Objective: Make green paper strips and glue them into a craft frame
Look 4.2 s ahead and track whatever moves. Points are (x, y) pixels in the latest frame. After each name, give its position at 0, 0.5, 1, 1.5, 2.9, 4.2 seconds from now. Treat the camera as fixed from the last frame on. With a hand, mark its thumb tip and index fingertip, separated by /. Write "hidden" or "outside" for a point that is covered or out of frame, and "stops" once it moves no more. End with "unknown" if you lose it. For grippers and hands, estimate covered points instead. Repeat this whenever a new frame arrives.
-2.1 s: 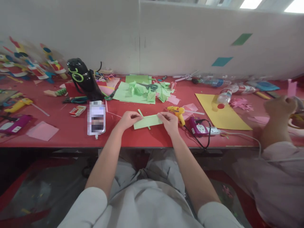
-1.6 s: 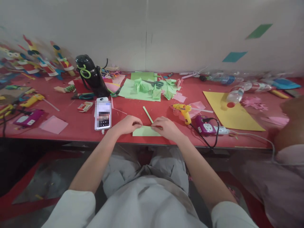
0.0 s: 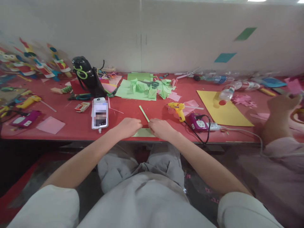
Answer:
left hand: (137, 128)/(137, 130) (134, 128)/(137, 130) (135, 132)/(136, 134) (137, 130)/(139, 132) (141, 136)/(145, 130) (142, 132)/(146, 132)
right hand: (152, 128)/(150, 128) (153, 127)/(150, 128) (154, 131)/(151, 132) (156, 130)/(152, 130) (154, 136)/(149, 128) (154, 128)/(150, 130)

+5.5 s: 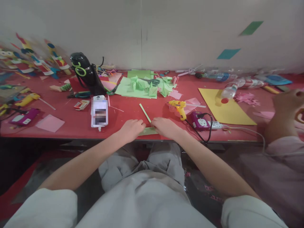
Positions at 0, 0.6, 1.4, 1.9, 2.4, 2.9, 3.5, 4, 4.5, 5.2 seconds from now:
left hand: (138, 128)/(141, 128) (140, 136)/(142, 129) (149, 143)/(146, 129) (143, 136)/(145, 130) (138, 129)/(141, 133) (138, 129)/(142, 131) (139, 131)/(140, 132) (147, 144)/(145, 130) stops
right hand: (157, 126)/(153, 128) (157, 131)/(155, 132) (151, 138)/(151, 126) (154, 134)/(151, 130) (155, 128)/(154, 129) (156, 130)/(153, 132) (158, 127)/(155, 129) (159, 131)/(153, 129) (157, 133)/(151, 127) (157, 135)/(151, 128)

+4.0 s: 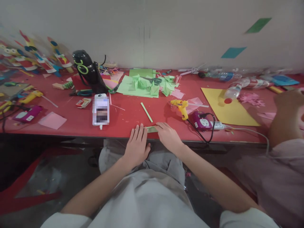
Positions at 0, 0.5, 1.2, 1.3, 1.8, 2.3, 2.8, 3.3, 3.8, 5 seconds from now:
light green paper strip: (151, 129) (150, 130) (150, 130) (150, 130) (151, 130) (150, 129) (150, 128) (151, 129) (151, 130) (157, 120)
left hand: (147, 143)/(146, 129) (149, 142)/(147, 130) (149, 143)/(147, 130) (148, 141)/(147, 131) (145, 132)/(144, 133) (142, 127)/(144, 128) (142, 130)/(143, 131) (150, 143)/(149, 128) (150, 141)/(150, 131) (156, 127)/(157, 124)
right hand: (160, 131)/(154, 128) (158, 133)/(152, 126) (158, 134)/(152, 127) (158, 133)/(152, 128) (156, 127)/(154, 128) (159, 128)/(155, 128) (159, 131)/(155, 131) (157, 137)/(153, 128) (152, 137)/(152, 127) (159, 118)/(155, 115)

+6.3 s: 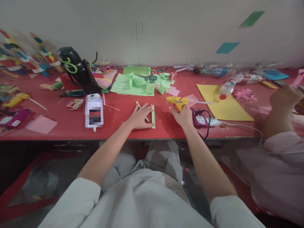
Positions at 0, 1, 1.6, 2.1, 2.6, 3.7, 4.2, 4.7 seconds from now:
yellow hot glue gun: (179, 102) (167, 104) (167, 109) (168, 111) (168, 114) (171, 122) (176, 123) (176, 105)
right hand: (171, 108)/(178, 106) (169, 111)/(170, 107) (172, 116)/(171, 112) (170, 118)/(171, 113) (172, 121)/(172, 115) (176, 129)/(175, 124) (175, 130)/(178, 128) (175, 110)/(176, 107)

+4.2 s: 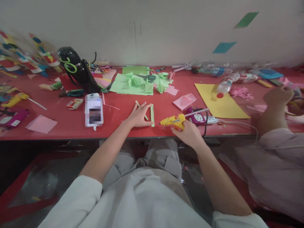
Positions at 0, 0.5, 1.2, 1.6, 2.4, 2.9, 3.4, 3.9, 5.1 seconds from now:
yellow hot glue gun: (175, 121) (174, 104) (172, 101) stops
right hand: (173, 128)/(177, 126) (174, 108)/(175, 106) (173, 107)/(174, 105) (175, 112)/(179, 106) (156, 120)/(150, 115) (156, 120)/(150, 116) (156, 119)/(151, 116) (153, 120)/(154, 119) (166, 118)/(162, 119)

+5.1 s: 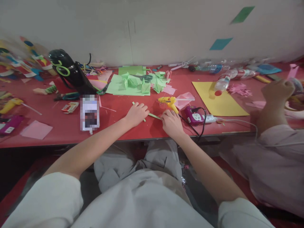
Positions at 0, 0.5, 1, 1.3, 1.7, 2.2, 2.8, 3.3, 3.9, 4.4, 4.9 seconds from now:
left hand: (144, 112)/(144, 115) (147, 112)/(146, 114) (147, 112)/(148, 113) (148, 116)/(148, 116) (149, 120)/(151, 115) (154, 125)/(155, 114) (156, 127)/(156, 115) (156, 126)/(159, 115) (157, 127)/(159, 116) (157, 127)/(157, 117) (157, 127)/(157, 118)
right hand: (163, 119)/(160, 120) (163, 118)/(161, 119) (169, 120)/(165, 118) (170, 121)/(166, 119) (167, 129)/(160, 121) (165, 130)/(160, 120) (164, 129)/(160, 122) (172, 119)/(175, 115) (158, 104)/(161, 105) (162, 101)/(162, 109) (160, 105)/(162, 109)

